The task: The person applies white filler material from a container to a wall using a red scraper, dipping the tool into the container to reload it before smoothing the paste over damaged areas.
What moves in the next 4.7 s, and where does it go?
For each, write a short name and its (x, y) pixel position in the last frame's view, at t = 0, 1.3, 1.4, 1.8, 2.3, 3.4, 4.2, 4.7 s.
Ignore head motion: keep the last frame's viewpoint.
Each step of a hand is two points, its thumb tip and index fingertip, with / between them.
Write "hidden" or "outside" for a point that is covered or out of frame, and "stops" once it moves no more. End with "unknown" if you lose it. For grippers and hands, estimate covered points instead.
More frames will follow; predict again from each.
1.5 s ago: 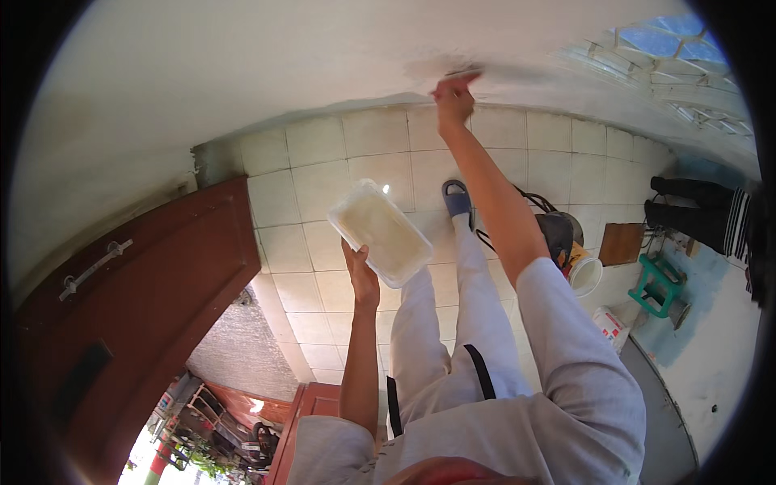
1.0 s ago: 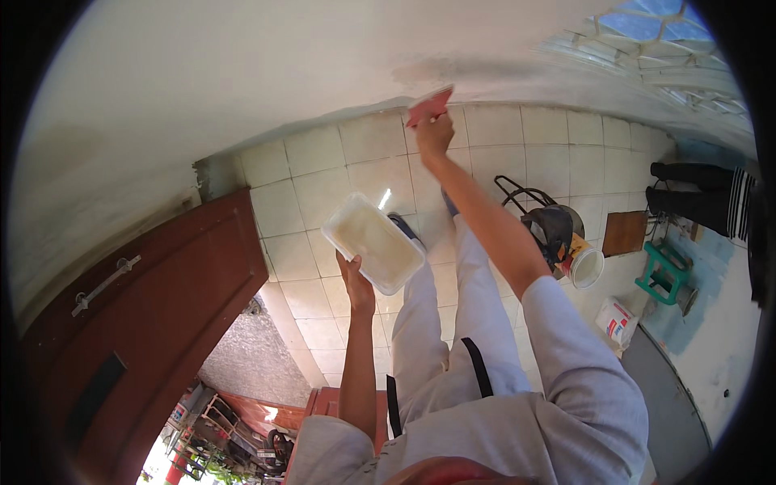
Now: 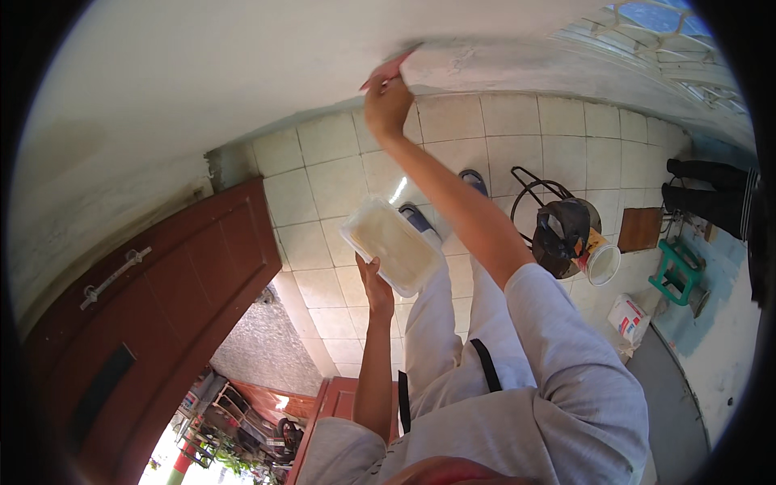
clear plastic tub of filler: hidden (392, 244) (392, 245) (388, 235) (387, 213) (424, 189) (436, 189) (434, 188)
red plastic scraper: (390, 68) (443, 56) (458, 45) (445, 114) (417, 205) (429, 195) (474, 179) (483, 173)
right hand: (379, 72)/(376, 78) (458, 58)/(450, 60) (478, 47)/(468, 50) (472, 122)/(471, 120) (429, 217)/(429, 208) (443, 204)/(445, 191) (488, 172)/(490, 155) (499, 162)/(488, 150)

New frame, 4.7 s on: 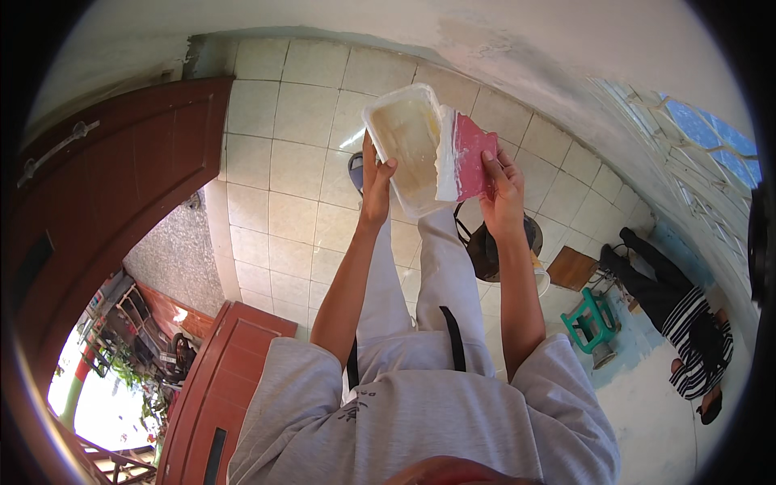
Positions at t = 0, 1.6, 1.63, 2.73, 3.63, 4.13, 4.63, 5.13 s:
clear plastic tub of filler: (412, 150) hidden hidden (374, 169) (363, 169) (379, 167) (371, 167) (373, 175)
red plastic scraper: (467, 156) (472, 45) (475, 45) (470, 56) (448, 57) (540, 100) (477, 44) (476, 74)
right hand: (488, 154)/(481, 139) (482, 50)/(475, 48) (485, 51)/(478, 48) (472, 58)/(473, 58) (463, 58)/(456, 53) (543, 102)/(538, 92) (489, 57)/(484, 51) (486, 76)/(480, 68)

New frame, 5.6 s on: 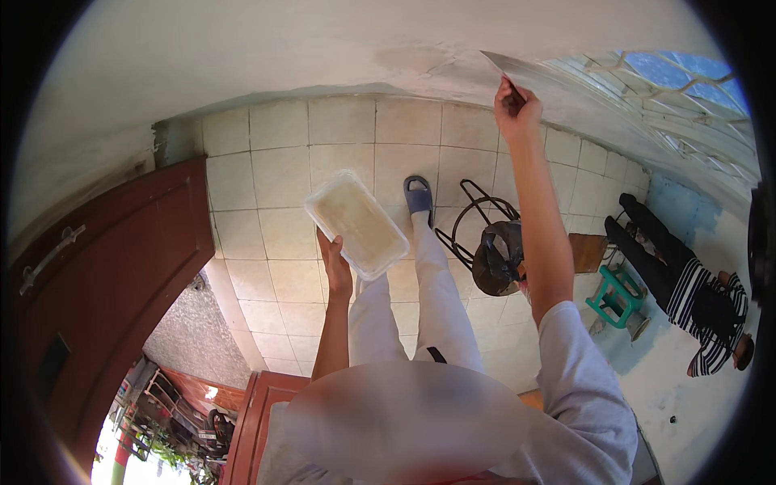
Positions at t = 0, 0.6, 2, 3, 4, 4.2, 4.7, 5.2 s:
red plastic scraper: (504, 74) (475, 69) (445, 63) (437, 64) (521, 78) (456, 101) (429, 67) (456, 108)
right hand: (514, 85)/(500, 74) (487, 76)/(480, 69) (457, 70)/(448, 63) (459, 77)/(451, 70) (526, 92)/(518, 82) (476, 102)/(466, 97) (447, 76)/(433, 67) (474, 111)/(461, 99)

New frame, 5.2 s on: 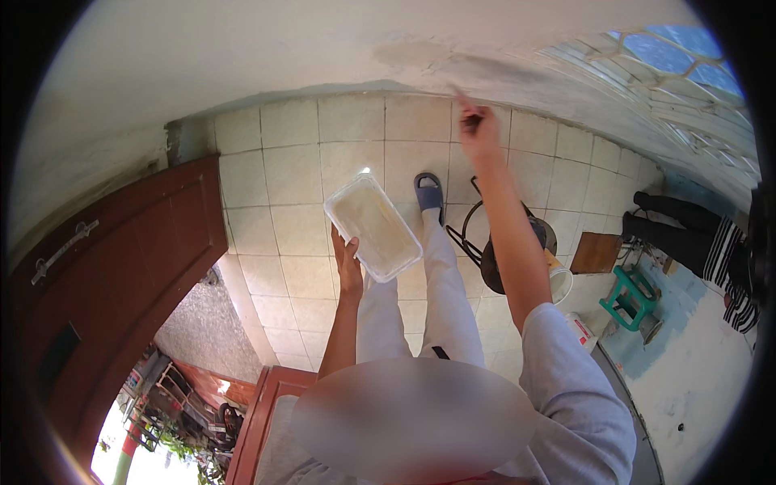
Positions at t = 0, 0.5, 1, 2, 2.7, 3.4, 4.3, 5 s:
red plastic scraper: (464, 102) (494, 64) (448, 95) (440, 93) (524, 106) (506, 66) (471, 69) (456, 68)
left hand: (358, 238)/(342, 215) (354, 238)/(338, 215) (350, 236)/(333, 214) (345, 242)/(329, 220) (353, 229)/(338, 207) (348, 224)/(331, 204) (349, 232)/(331, 213) (358, 233)/(339, 213)
right hand: (482, 105)/(468, 93) (512, 74)/(504, 65) (458, 91)/(451, 89) (449, 91)/(440, 86) (527, 105)/(515, 90) (517, 80)/(505, 70) (485, 77)/(475, 70) (473, 72)/(460, 64)

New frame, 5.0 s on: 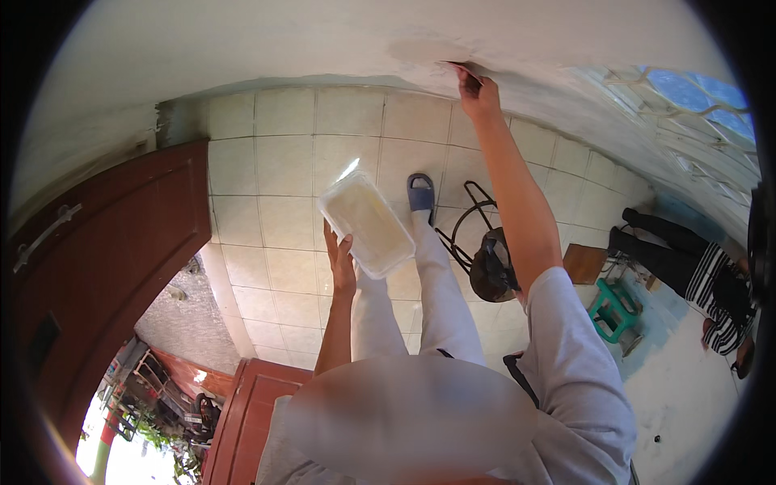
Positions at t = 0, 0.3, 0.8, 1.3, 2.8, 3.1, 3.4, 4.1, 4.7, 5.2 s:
red plastic scraper: (463, 70) (494, 117) (465, 74) (455, 105) (511, 66) (481, 110) (416, 90) (513, 105) (456, 64) (496, 108)
left hand: (351, 236)/(331, 213) (349, 235)/(329, 212) (348, 237)/(328, 215) (352, 235)/(334, 212) (339, 239)/(322, 216) (347, 234)/(326, 210) (347, 234)/(324, 210) (342, 245)/(324, 223) (352, 242)/(333, 220) (365, 240)/(345, 219)
right hand: (480, 77)/(468, 66) (503, 117)/(496, 111) (482, 82)/(474, 75) (468, 102)/(460, 99) (532, 84)/(520, 75) (497, 112)/(492, 111) (427, 88)/(423, 86) (529, 114)/(522, 110) (472, 75)/(461, 67) (508, 111)/(498, 102)

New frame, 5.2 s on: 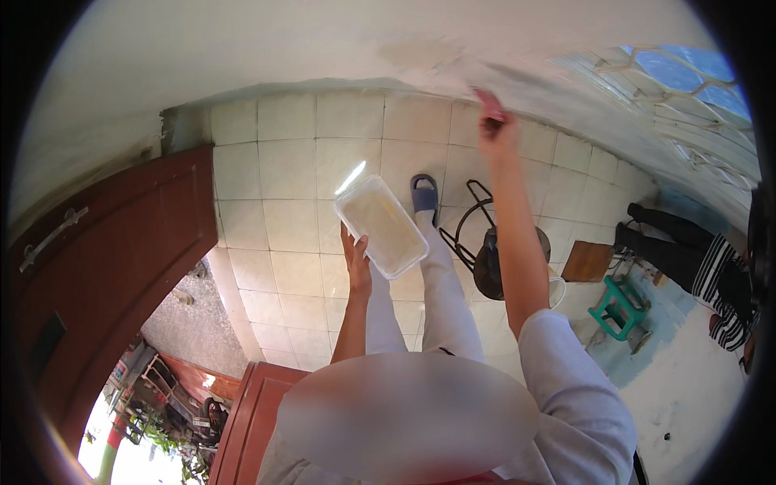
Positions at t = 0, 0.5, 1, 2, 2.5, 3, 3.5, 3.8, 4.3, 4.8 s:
clear plastic tub of filler: (381, 227) (357, 234) (358, 228) (355, 232) (354, 230) (353, 240) (344, 243) (350, 239) (356, 233) (331, 284)
red plastic scraper: (489, 104) (444, 53) (460, 110) (431, 75) (448, 102) (367, 70) (419, 57) (386, 82) (426, 144) (421, 459)
left hand: (365, 238)/(346, 219) (340, 245)/(323, 227) (341, 238)/(324, 220) (338, 243)/(323, 225) (337, 243)/(321, 226) (335, 250)/(320, 233) (327, 253)/(313, 234) (331, 249)/(317, 230) (335, 249)/(320, 219) (300, 321)/(255, 244)
right hand: (501, 107)/(491, 98) (469, 55)/(459, 51) (463, 108)/(461, 106) (438, 81)/(444, 77) (450, 99)/(451, 97) (373, 84)/(375, 72) (428, 58)/(417, 61) (405, 86)/(400, 84) (452, 159)/(452, 140) (457, 444)/(428, 479)

